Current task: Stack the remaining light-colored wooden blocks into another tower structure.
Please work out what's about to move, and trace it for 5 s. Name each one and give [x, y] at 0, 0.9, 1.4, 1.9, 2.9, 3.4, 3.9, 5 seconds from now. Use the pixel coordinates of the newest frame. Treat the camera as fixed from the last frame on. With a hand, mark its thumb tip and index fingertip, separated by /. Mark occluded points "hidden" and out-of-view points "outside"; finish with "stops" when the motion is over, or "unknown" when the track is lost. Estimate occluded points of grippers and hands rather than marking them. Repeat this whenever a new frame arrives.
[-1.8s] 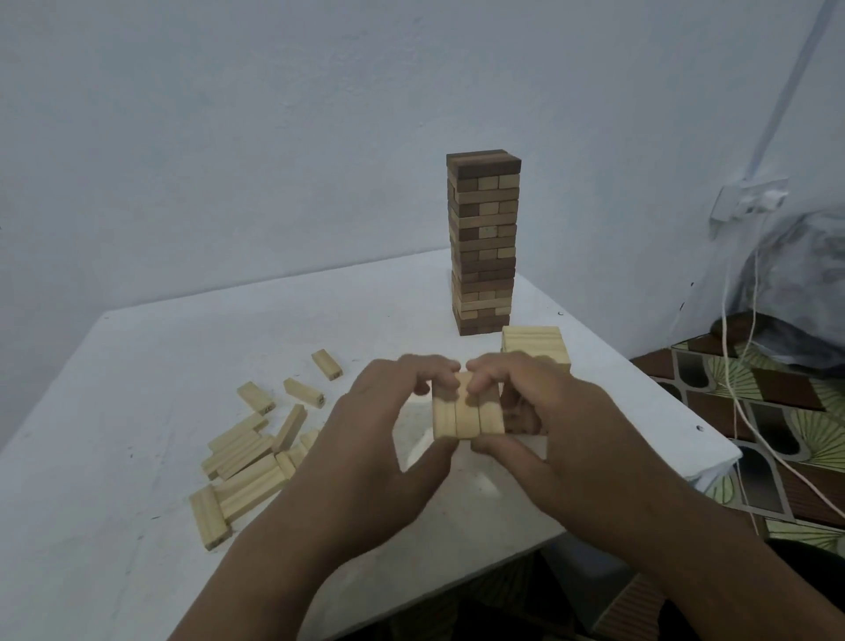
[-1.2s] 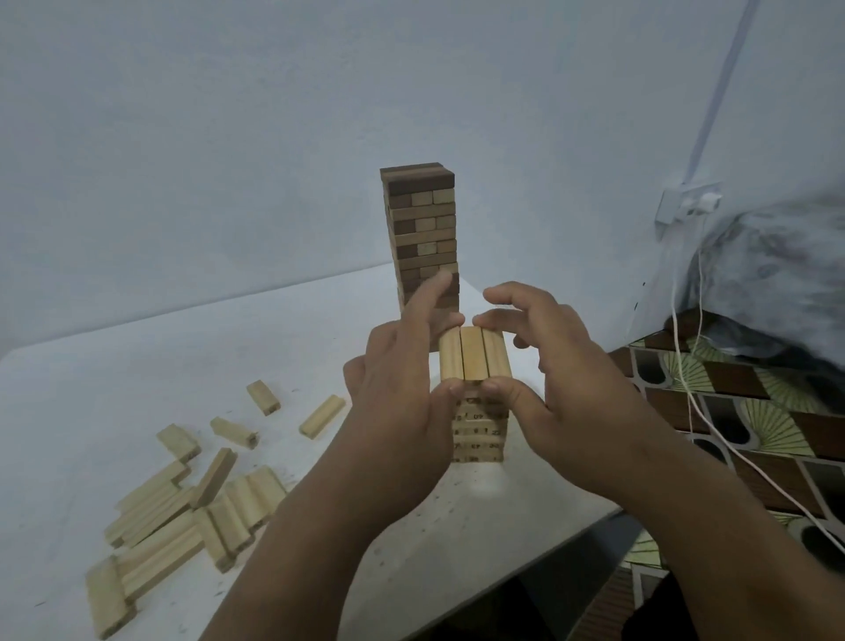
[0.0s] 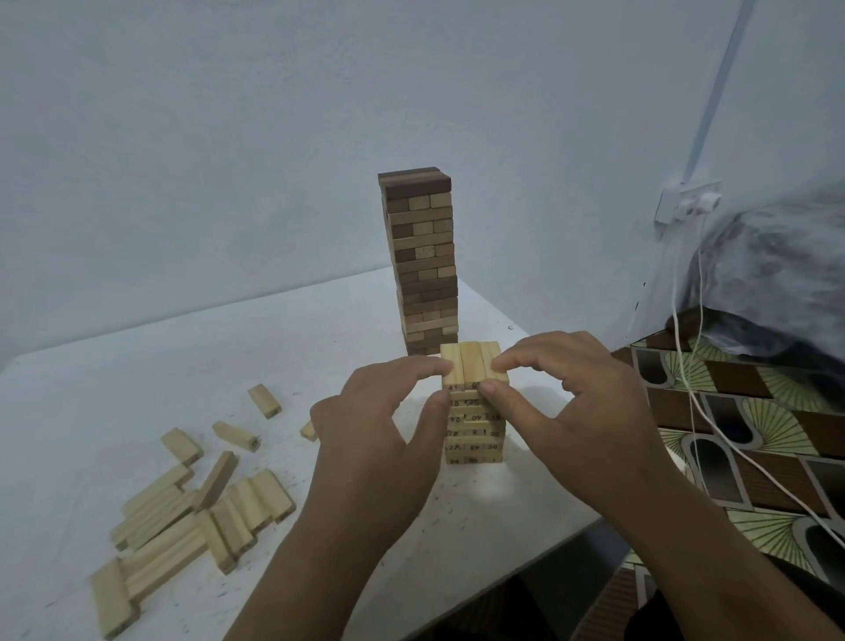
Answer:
three light wooden blocks: [267, 496] [257, 502] [252, 505] [287, 496] [363, 509] [364, 516] [359, 534] [463, 345]
left hand: [450, 379]/[464, 364] [388, 385]/[403, 382] [234, 501]/[249, 492] [276, 499]/[294, 501] [343, 520]/[361, 523] [342, 518]/[366, 499] [337, 553]/[353, 535] [462, 366]/[411, 310]
right hand: [485, 383]/[493, 366] [472, 368]/[475, 346] [297, 460]/[285, 409] [300, 521]/[289, 506] [366, 539]/[371, 536] [358, 553]/[361, 528] [360, 575]/[357, 510] [486, 378]/[509, 316]

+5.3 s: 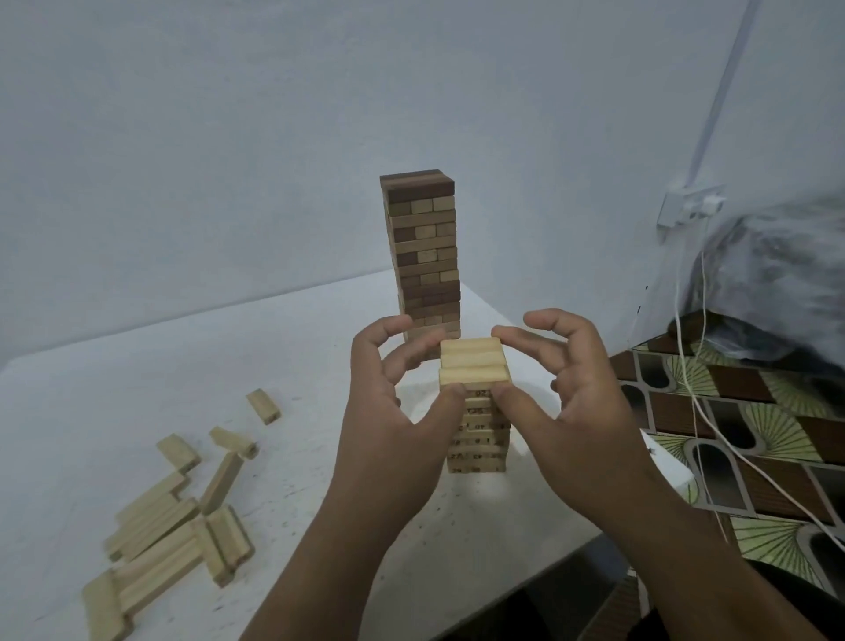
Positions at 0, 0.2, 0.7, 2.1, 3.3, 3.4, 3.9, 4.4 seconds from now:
three light wooden blocks: [219, 543] [219, 543] [219, 543] hidden [302, 530] [332, 523] [380, 527] [379, 537]
left hand: [467, 376]/[425, 323] [469, 376]/[414, 300] [445, 392]/[472, 340] [263, 449]/[302, 431] [269, 523]/[294, 508] [303, 518]/[330, 500] [371, 547]/[371, 519] [378, 571]/[362, 539]
right hand: [492, 388]/[521, 322] [495, 381]/[527, 311] [497, 387]/[504, 326] [332, 480]/[321, 430] [312, 542]/[316, 515] [337, 538]/[339, 516] [386, 542]/[379, 523] [379, 561]/[363, 525]

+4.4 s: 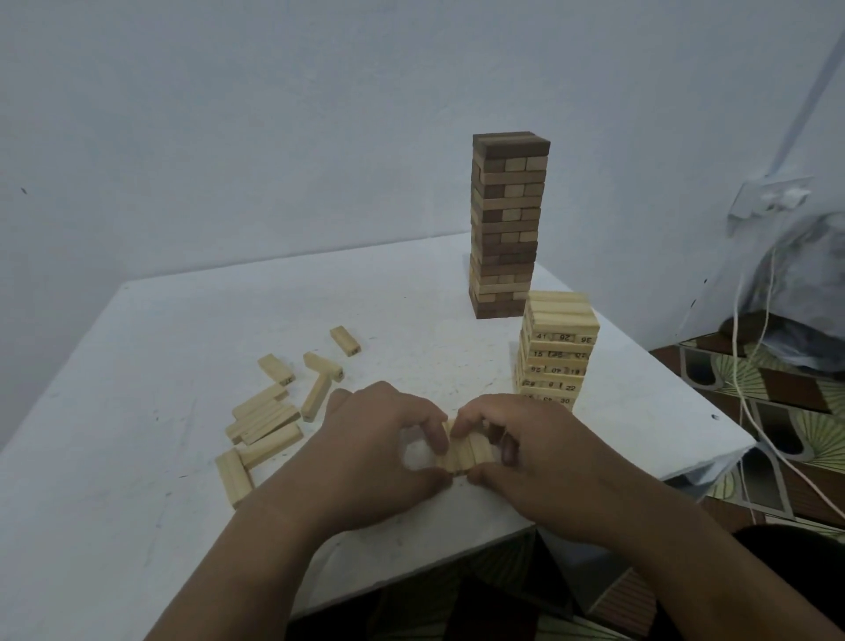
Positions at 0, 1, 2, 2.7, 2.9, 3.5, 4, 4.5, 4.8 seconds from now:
three light wooden blocks: [463, 449] [576, 290] [568, 300] [557, 301] stops
three light wooden blocks: [252, 456] [252, 456] [252, 456] [252, 456] [252, 456] [258, 463] [271, 467] [331, 453] [409, 440]
left hand: [462, 475]/[447, 449] [581, 310]/[574, 222] [548, 307]/[563, 288] [522, 302]/[537, 290] [448, 333]/[462, 323] [236, 478]/[237, 452] [252, 474]/[236, 451] [271, 440]/[278, 445] [362, 458]/[373, 460]
right hand: [462, 469]/[450, 437] [572, 322]/[610, 229] [576, 320]/[587, 303] [584, 314]/[589, 296] [502, 335]/[506, 314] [290, 445]/[243, 425] [239, 468]/[247, 445] [322, 469]/[325, 459] [402, 451]/[404, 436]

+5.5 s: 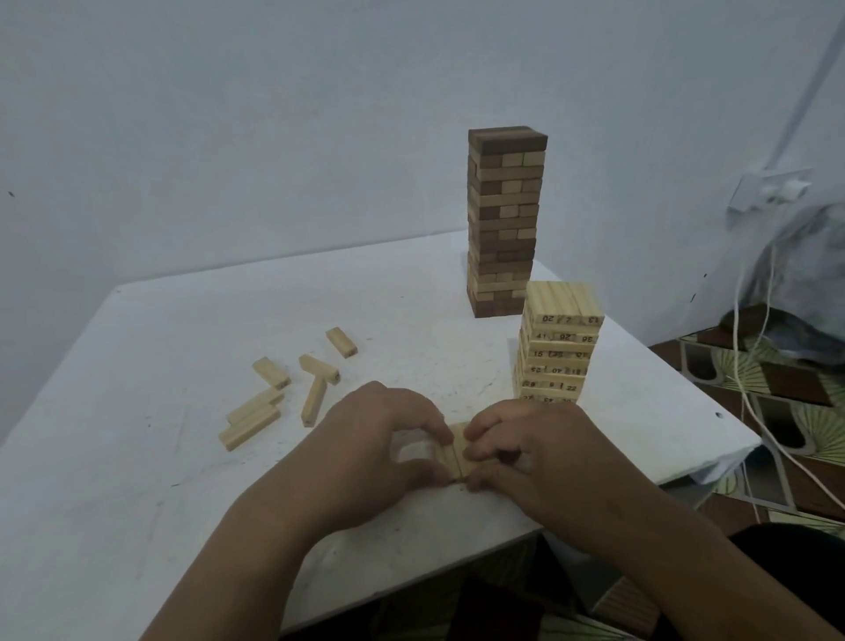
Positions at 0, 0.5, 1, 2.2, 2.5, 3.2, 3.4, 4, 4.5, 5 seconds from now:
three light wooden blocks: [457, 453] [458, 456] [443, 436] [570, 286] [571, 285] [567, 290] stops
three light wooden blocks: [319, 369] [319, 369] [319, 369] [319, 369] [319, 369] [319, 369] [319, 369] [319, 369] [324, 369] [344, 392]
left hand: [459, 468]/[458, 434] [437, 444]/[455, 437] [435, 457]/[436, 423] [562, 300]/[529, 230] [552, 283]/[537, 234] [537, 304]/[534, 264] [538, 302]/[543, 268] [472, 287]/[514, 293] [298, 409]/[297, 397] [303, 415]/[303, 407]
right hand: [463, 478]/[455, 466] [428, 494]/[460, 472] [449, 476]/[473, 446] [581, 310]/[622, 249] [598, 306]/[608, 251] [601, 307]/[595, 259] [600, 307]/[595, 257] [587, 294]/[576, 249] [332, 367]/[312, 341] [346, 388]/[349, 387]

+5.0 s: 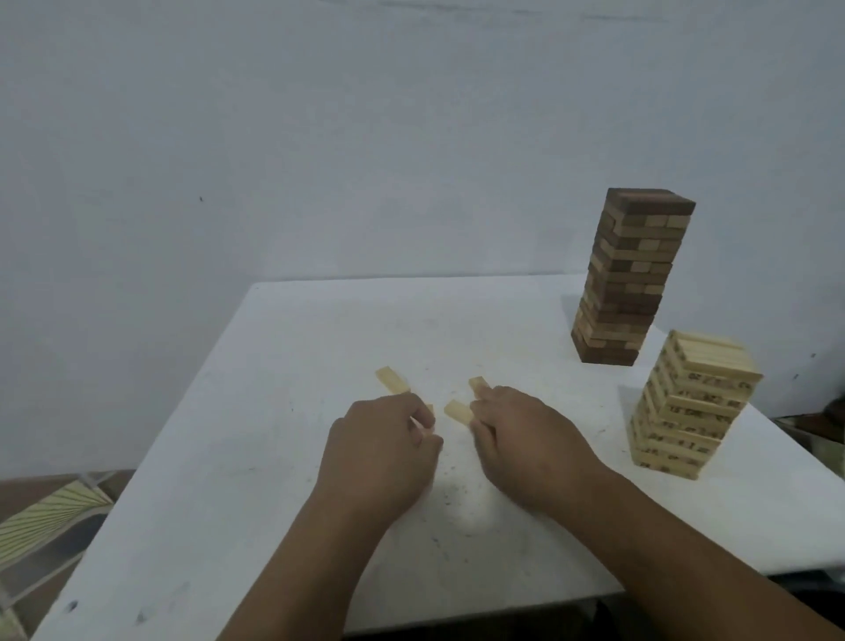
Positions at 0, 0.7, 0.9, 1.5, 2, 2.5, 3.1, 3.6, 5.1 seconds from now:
three light wooden blocks: [458, 412] [552, 467] [558, 483] [568, 462] [706, 335] [723, 350] stops
three light wooden blocks: [382, 410] [382, 410] [382, 410] [382, 410] [382, 410] [382, 410] [382, 410] [382, 410] [440, 455]
left hand: [437, 427]/[436, 420] [537, 471]/[511, 483] [566, 486]/[546, 476] [582, 488]/[573, 446] [709, 368]/[728, 283] [728, 356]/[714, 265] [704, 359]/[724, 345] [709, 356]/[735, 346] [414, 448]/[434, 441]
right hand: [474, 409]/[468, 408] [572, 475]/[562, 467] [557, 506]/[548, 475] [572, 496]/[575, 452] [713, 369]/[748, 277] [744, 368]/[767, 284] [757, 367]/[751, 356] [748, 367]/[753, 354] [456, 456]/[442, 447]

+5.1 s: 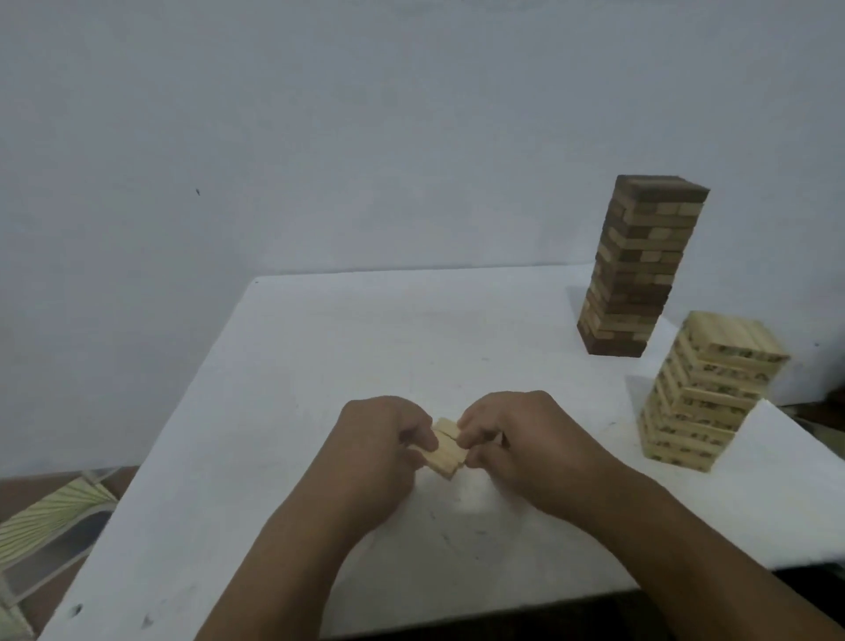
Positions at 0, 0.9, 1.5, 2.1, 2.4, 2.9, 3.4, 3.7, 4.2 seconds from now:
three light wooden blocks: [445, 448] [591, 496] [597, 498] [658, 383] [761, 303] [759, 319] [749, 321] [750, 318] [740, 318]
left hand: [418, 442]/[438, 434] [574, 496]/[591, 493] [559, 492]/[578, 497] [626, 422]/[588, 356] [739, 337]/[680, 248] [748, 329]/[708, 264] [734, 321]/[700, 262] [736, 299]/[706, 283] [742, 310]/[708, 290]
right hand: [461, 449]/[447, 440] [606, 522]/[605, 516] [578, 543]/[601, 514] [669, 424]/[714, 371] [766, 338]/[844, 283] [759, 339]/[827, 283] [788, 320]/[825, 269] [816, 312]/[768, 281] [791, 314]/[768, 277]

